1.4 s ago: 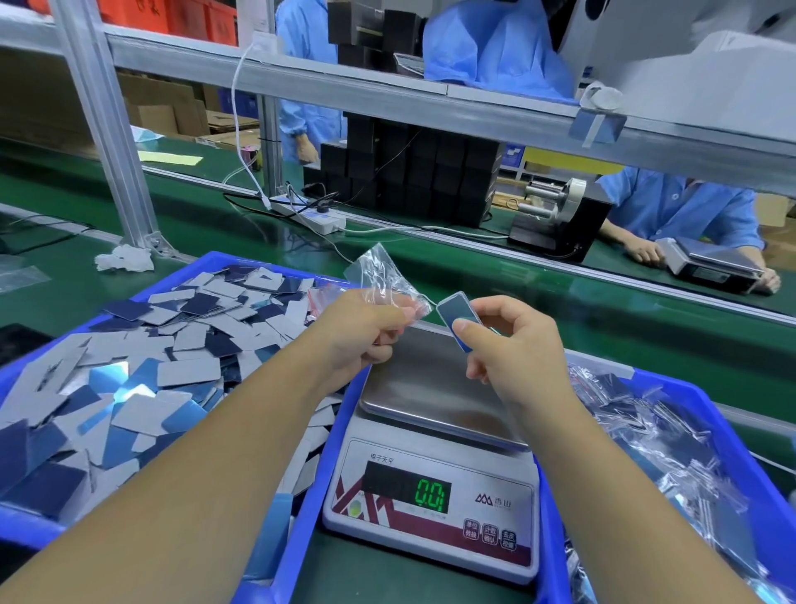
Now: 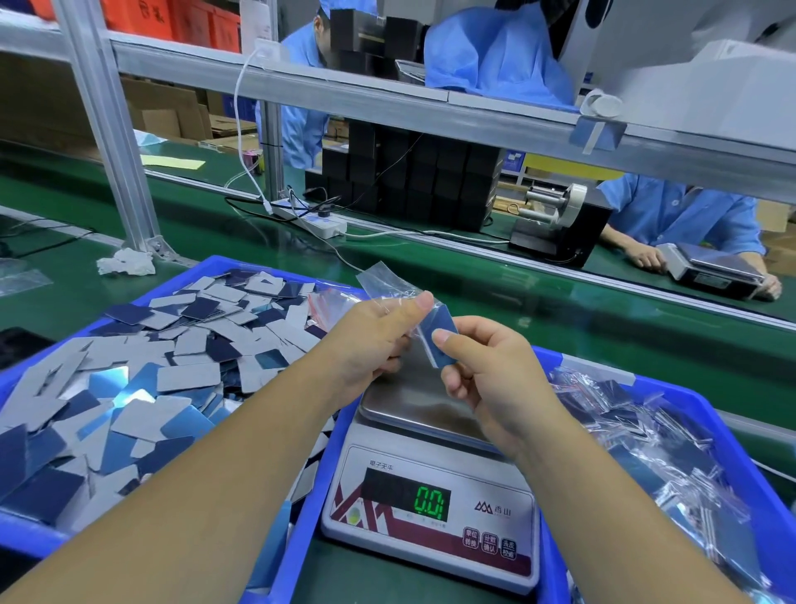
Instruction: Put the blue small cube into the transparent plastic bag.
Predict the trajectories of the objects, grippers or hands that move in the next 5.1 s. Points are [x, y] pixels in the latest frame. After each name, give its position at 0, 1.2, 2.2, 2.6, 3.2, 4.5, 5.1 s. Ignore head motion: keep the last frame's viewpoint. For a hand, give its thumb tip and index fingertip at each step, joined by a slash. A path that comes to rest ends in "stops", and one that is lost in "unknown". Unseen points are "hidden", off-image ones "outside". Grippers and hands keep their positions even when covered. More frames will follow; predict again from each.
stack of small blue plates: [437, 335] [423, 311] [439, 346] [438, 364] [433, 360] [444, 370] [443, 371]
transparent plastic bag: [393, 291] [410, 285] [440, 336] [447, 346] [430, 346] [440, 360] [441, 361]
left hand: [436, 292]/[432, 333] [444, 328]/[430, 327] [440, 337]/[449, 309] [442, 345]/[450, 332] [433, 316]/[439, 314] [445, 329]/[444, 333] [444, 330]/[445, 335]
right hand: [433, 335]/[432, 334] [439, 331]/[448, 329] [456, 320]/[456, 326] [443, 337]/[450, 328] [462, 331]/[465, 313] [451, 337]/[462, 315] [453, 336]/[471, 322]

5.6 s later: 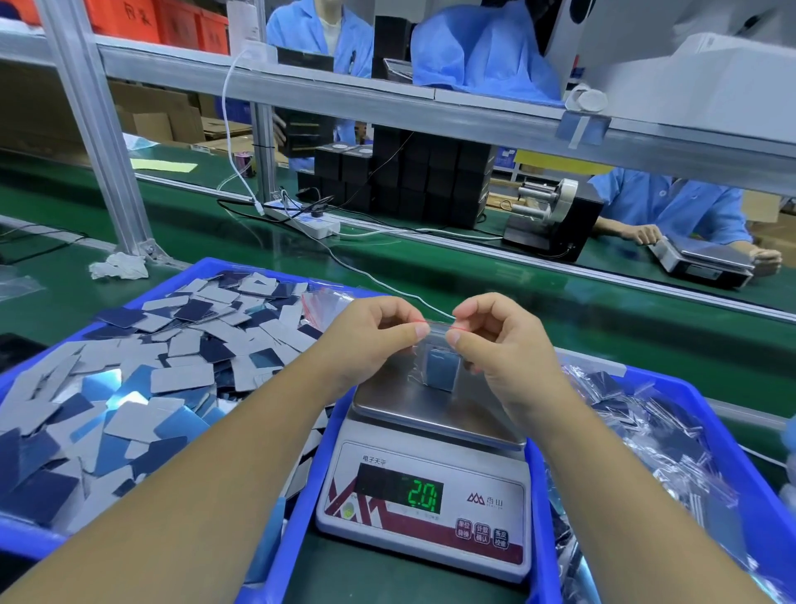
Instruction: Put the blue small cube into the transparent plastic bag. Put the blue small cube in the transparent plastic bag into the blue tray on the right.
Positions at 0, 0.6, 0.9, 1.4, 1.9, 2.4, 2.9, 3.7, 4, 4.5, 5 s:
stack of small blue plates: [440, 367] [447, 368] [447, 351] [438, 370] [438, 370] [438, 370] [439, 367] [528, 349] hidden hidden hidden
transparent plastic bag: [437, 356] [441, 357] [442, 345] [432, 377] [432, 377] [432, 377] [431, 375] [521, 346] [580, 401] hidden hidden
left hand: [428, 327]/[430, 330] [425, 326]/[423, 329] [424, 323]/[427, 324] [397, 295]/[402, 331] [396, 294]/[400, 336] [403, 302]/[403, 339] [412, 311]/[406, 345] [429, 329]/[425, 359] [432, 331]/[431, 358] [392, 261]/[393, 314] [238, 268]/[252, 316]
right hand: [444, 334]/[452, 317] [452, 335]/[476, 324] [457, 328]/[468, 332] [455, 353]/[453, 364] [454, 349]/[451, 363] [454, 351]/[451, 365] [431, 359]/[433, 334] [514, 346]/[512, 338] [589, 409]/[589, 411] [438, 366]/[445, 361] [297, 397]/[283, 369]

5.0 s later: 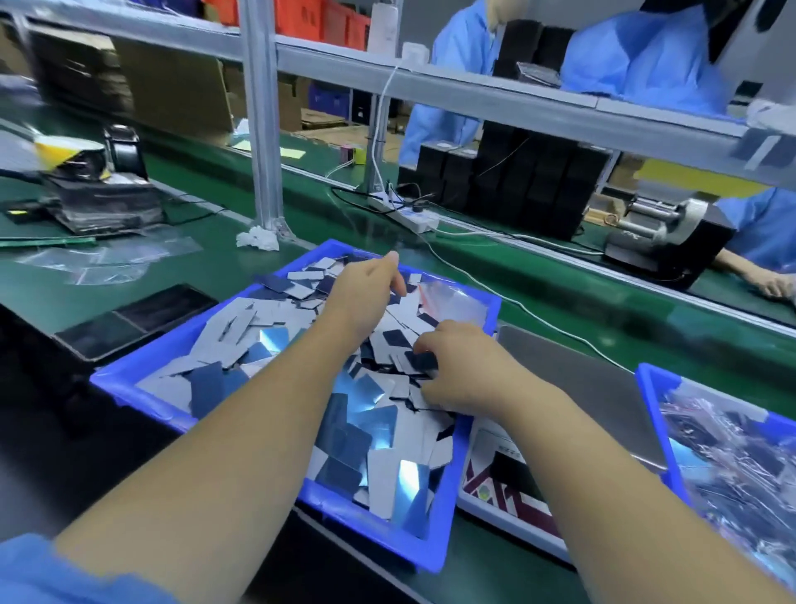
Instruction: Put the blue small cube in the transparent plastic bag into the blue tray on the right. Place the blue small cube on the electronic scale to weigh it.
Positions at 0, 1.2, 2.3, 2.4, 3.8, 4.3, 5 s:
stack of small blue plates: hidden [428, 293] [577, 389] [577, 389] [577, 389] [577, 389] [584, 392]
left hand: [393, 253]/[403, 298] [402, 255]/[413, 256] [493, 321]/[501, 323] [455, 342]/[457, 336] [587, 367]/[579, 342] [532, 336]/[542, 338] [579, 425]/[593, 348]
right hand: [430, 378]/[414, 351] [435, 297]/[441, 302] [586, 360]/[582, 370] [594, 354]/[586, 360] [615, 344]/[604, 349] [593, 355]/[580, 360] [590, 431]/[565, 362]

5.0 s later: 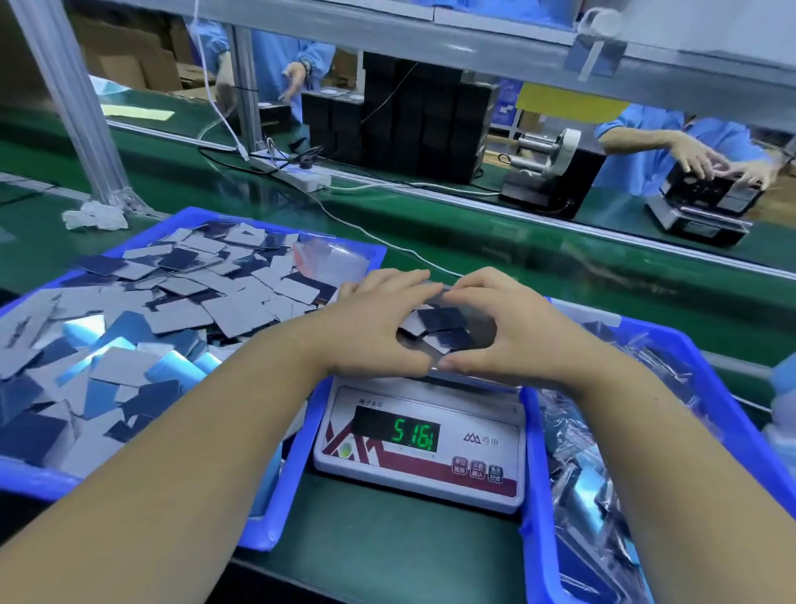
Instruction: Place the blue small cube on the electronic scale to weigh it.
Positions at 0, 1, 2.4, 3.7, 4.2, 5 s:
stack of small blue plates: [438, 329] [436, 323] [448, 312] [435, 318] [428, 315] [442, 293]
left hand: [435, 362]/[451, 282] [419, 340]/[429, 326] [430, 309]/[461, 282] [425, 320]/[439, 308] [424, 327]/[438, 257] [419, 318]/[455, 276]
right hand: [437, 367]/[420, 301] [435, 340]/[436, 330] [428, 329]/[442, 317] [461, 310]/[453, 310] [433, 322]/[425, 310] [457, 304]/[443, 285]

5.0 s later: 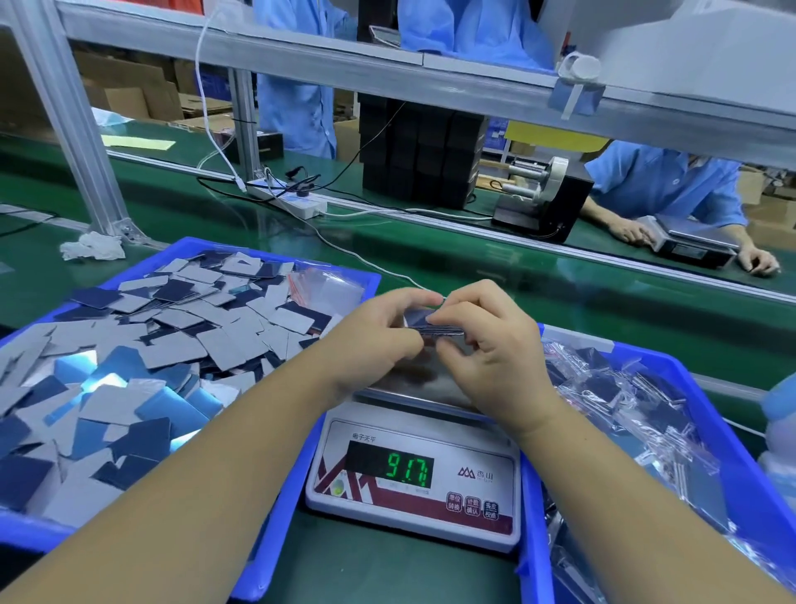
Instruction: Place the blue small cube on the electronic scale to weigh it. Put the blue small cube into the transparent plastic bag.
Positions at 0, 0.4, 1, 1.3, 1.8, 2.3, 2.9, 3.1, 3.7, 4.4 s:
stack of small blue plates: [434, 325] [430, 323] [432, 334] [429, 343] [427, 347] [429, 347] [460, 307] [459, 309] [460, 297] [455, 306]
transparent plastic bag: hidden hidden hidden hidden hidden [337, 244] [335, 276] [328, 280] [434, 292] [411, 311]
left hand: [412, 351]/[447, 307] [435, 336]/[436, 319] [430, 350]/[437, 312] [368, 271]/[368, 277] [308, 308]/[328, 299] [328, 244]/[336, 230] [305, 276]/[322, 265] [291, 281]/[307, 280] [418, 307]/[418, 297] [392, 290]/[403, 276]
right hand: [450, 335]/[436, 317] [437, 333]/[431, 321] [431, 345]/[429, 322] [435, 347]/[424, 333] [434, 351]/[422, 337] [438, 350]/[423, 343] [460, 319]/[455, 312] [459, 322]/[453, 312] [457, 310]/[449, 298] [453, 318]/[446, 309]

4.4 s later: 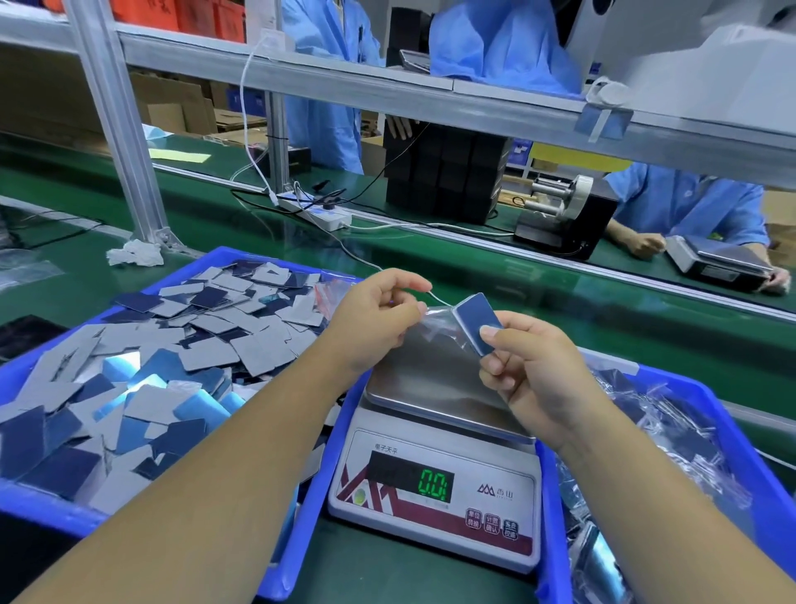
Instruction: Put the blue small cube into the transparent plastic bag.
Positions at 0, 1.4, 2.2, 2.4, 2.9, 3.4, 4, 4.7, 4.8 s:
stack of small blue plates: [479, 324] [475, 320] [475, 348] [468, 363] [462, 331] [462, 326] [453, 337] [432, 313] [432, 312]
transparent plastic bag: [435, 326] [413, 310] [398, 301] [408, 291] [399, 303] [412, 302] [419, 293] [432, 295] [432, 294]
left hand: [418, 305]/[428, 292] [452, 344]/[459, 330] [429, 295]/[397, 331] [439, 315]/[442, 322] [434, 297]/[426, 320] [438, 288]/[443, 303] [455, 331]/[448, 316] [460, 336]/[464, 320] [462, 338]/[466, 321]
right hand: [476, 335]/[470, 327] [477, 330]/[468, 315] [481, 352]/[471, 346] [475, 367]/[464, 363] [462, 342]/[457, 338] [463, 338]/[453, 325] [453, 350]/[453, 326] [451, 342]/[461, 332] [455, 340]/[465, 328]

